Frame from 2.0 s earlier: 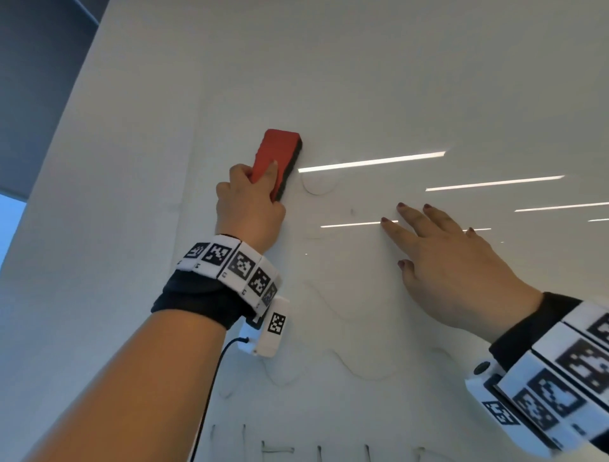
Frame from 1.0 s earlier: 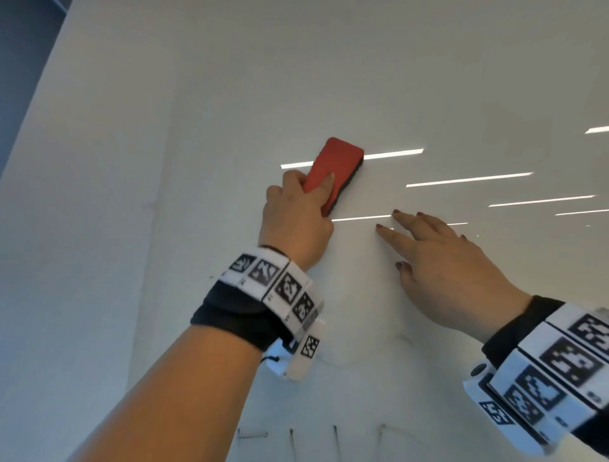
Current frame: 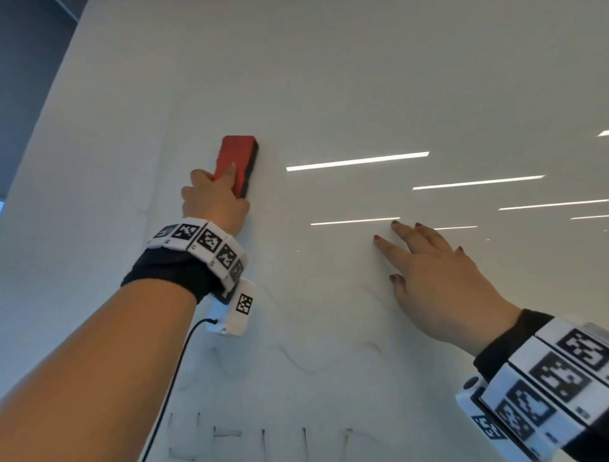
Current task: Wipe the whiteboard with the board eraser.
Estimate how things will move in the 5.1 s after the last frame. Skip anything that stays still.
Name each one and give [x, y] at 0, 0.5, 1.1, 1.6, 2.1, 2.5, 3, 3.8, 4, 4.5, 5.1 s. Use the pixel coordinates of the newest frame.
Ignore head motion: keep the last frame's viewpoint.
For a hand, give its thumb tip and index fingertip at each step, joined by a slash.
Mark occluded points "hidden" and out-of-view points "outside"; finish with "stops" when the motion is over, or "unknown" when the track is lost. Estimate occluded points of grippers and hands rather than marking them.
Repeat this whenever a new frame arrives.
red board eraser: [236, 165] [302, 204] [394, 249] [399, 330] [360, 289] [345, 338] [289, 282] [244, 296] [215, 311] [250, 310] [214, 354]
left hand: [240, 199]/[229, 163] [303, 243]/[299, 198] [368, 298]/[385, 251] [374, 402]/[396, 341] [341, 345]/[354, 290] [337, 410]/[344, 342] [283, 331]/[281, 280] [243, 342]/[237, 290] [215, 357]/[209, 305] [241, 361]/[242, 305] [211, 410]/[207, 349]
right hand: [392, 267]/[375, 226] [401, 275]/[388, 231] [434, 299]/[428, 247] [456, 337]/[442, 280] [442, 359]/[437, 295] [427, 401]/[428, 326] [418, 390]/[427, 323] [379, 380]/[367, 319] [380, 385]/[367, 323] [377, 383]/[367, 320] [361, 373]/[357, 312]

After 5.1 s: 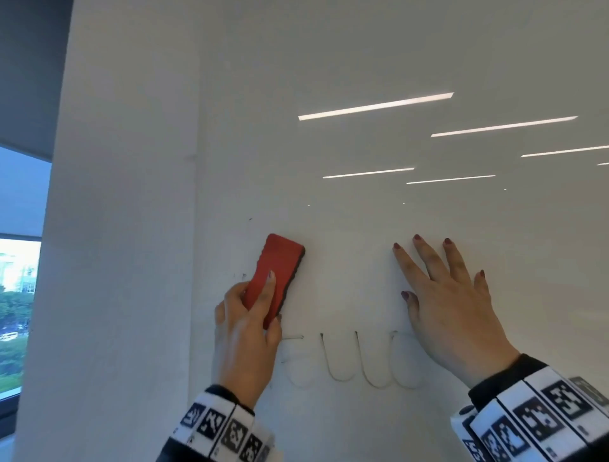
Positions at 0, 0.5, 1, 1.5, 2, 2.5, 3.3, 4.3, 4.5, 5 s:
red board eraser: [274, 277] [238, 274] [241, 251] [283, 295] [252, 283] [315, 254] [421, 369] [384, 311] [376, 317] [354, 353]
left hand: [275, 320]/[270, 273] [243, 313]/[234, 269] [246, 287]/[236, 246] [291, 339]/[282, 289] [261, 326]/[252, 279] [312, 302]/[310, 255] [393, 432]/[422, 377] [367, 361]/[383, 313] [360, 370]/[374, 322] [333, 408]/[351, 356]
right hand: [406, 286]/[403, 237] [380, 302]/[391, 249] [381, 302]/[391, 249] [383, 305]/[391, 252] [388, 305]/[395, 251] [412, 300]/[401, 253] [507, 347]/[480, 286] [508, 380]/[476, 317] [500, 379]/[472, 316] [463, 380]/[440, 319]

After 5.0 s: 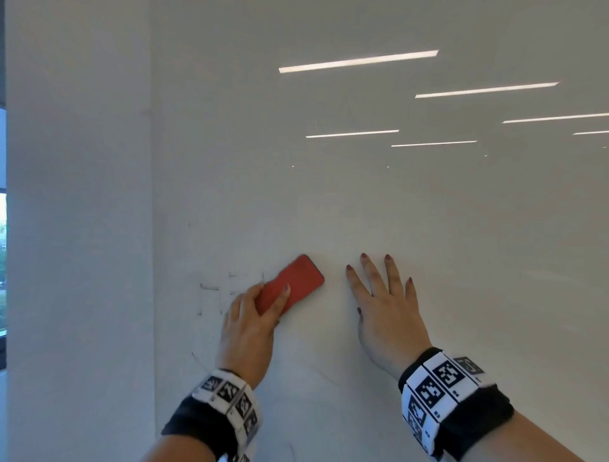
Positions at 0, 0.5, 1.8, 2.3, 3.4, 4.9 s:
red board eraser: [289, 287] [278, 292] [241, 280] [256, 334] [208, 303] [209, 374]
left hand: [271, 327]/[284, 287] [260, 332]/[272, 293] [231, 320]/[234, 283] [234, 380]/[249, 337] [198, 336]/[201, 305] [193, 408]/[203, 369]
right hand: [365, 303]/[353, 258] [349, 311]/[338, 264] [330, 326]/[322, 278] [335, 342]/[326, 288] [289, 319]/[288, 279] [274, 377]/[267, 333]

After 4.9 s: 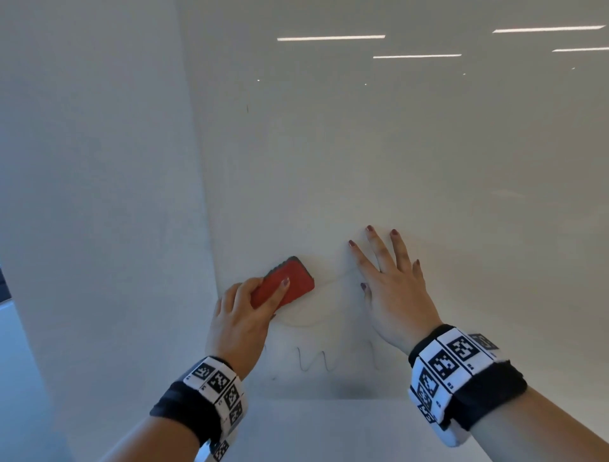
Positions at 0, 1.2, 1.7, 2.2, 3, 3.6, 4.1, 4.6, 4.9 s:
red board eraser: [282, 285] [294, 306] [295, 318] [301, 335] [318, 265] [332, 320] [367, 275] [364, 264] [396, 268]
left hand: [267, 318]/[280, 280] [281, 334]/[296, 303] [282, 344]/[298, 316] [286, 362]/[304, 332] [304, 293]/[317, 262] [310, 334]/[337, 318] [350, 299]/[371, 273] [346, 289]/[368, 261] [371, 288]/[405, 265]
right hand: [366, 279]/[354, 237] [368, 301]/[355, 261] [371, 318]/[358, 278] [376, 316]/[363, 275] [382, 315]/[365, 274] [407, 297]/[396, 254] [417, 297]/[402, 257] [449, 285]/[439, 239] [457, 291]/[437, 242]

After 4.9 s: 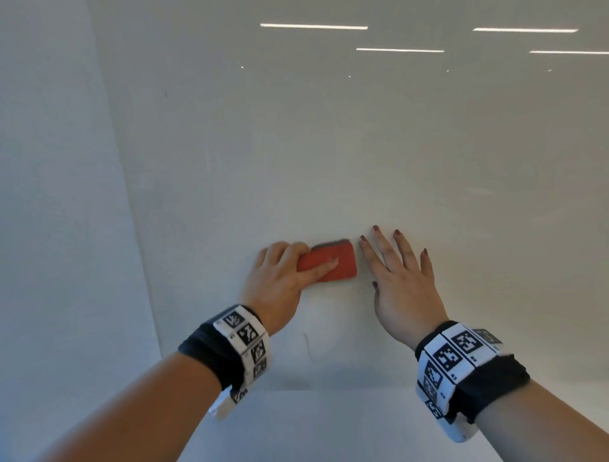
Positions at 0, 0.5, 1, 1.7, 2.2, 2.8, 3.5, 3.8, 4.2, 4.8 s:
red board eraser: [325, 262] [318, 256] [338, 312] [329, 339] [324, 276] [328, 350] [297, 279] [302, 343] [277, 347] [258, 267]
left hand: [301, 282]/[332, 259] [297, 278]/[321, 252] [309, 327]/[345, 312] [305, 347]/[335, 335] [305, 296]/[328, 273] [301, 365]/[334, 350] [282, 297]/[300, 274] [284, 351]/[308, 343] [253, 352]/[281, 343] [252, 295]/[257, 262]
right hand: [383, 285]/[365, 237] [384, 285]/[367, 238] [393, 286]/[379, 242] [399, 310]/[380, 268] [392, 311]/[373, 266] [386, 319]/[372, 272] stops

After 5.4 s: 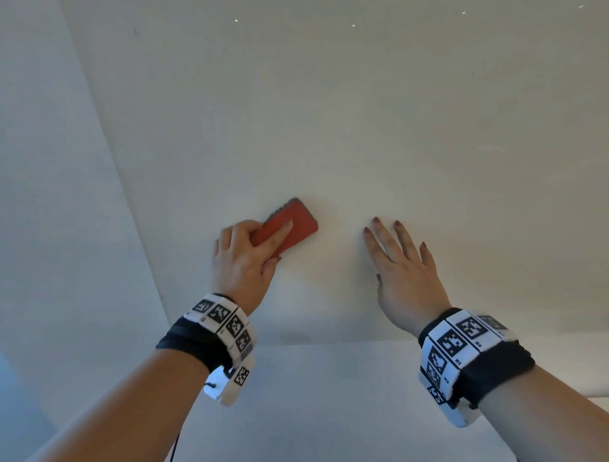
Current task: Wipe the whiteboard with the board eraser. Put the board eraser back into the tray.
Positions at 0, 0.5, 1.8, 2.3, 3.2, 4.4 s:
red board eraser: [285, 228] [324, 223] outside outside outside outside
left hand: [273, 259]/[283, 223] [320, 255]/[323, 213] outside outside outside outside
right hand: [386, 275]/[370, 226] [397, 291]/[393, 244] outside outside outside outside

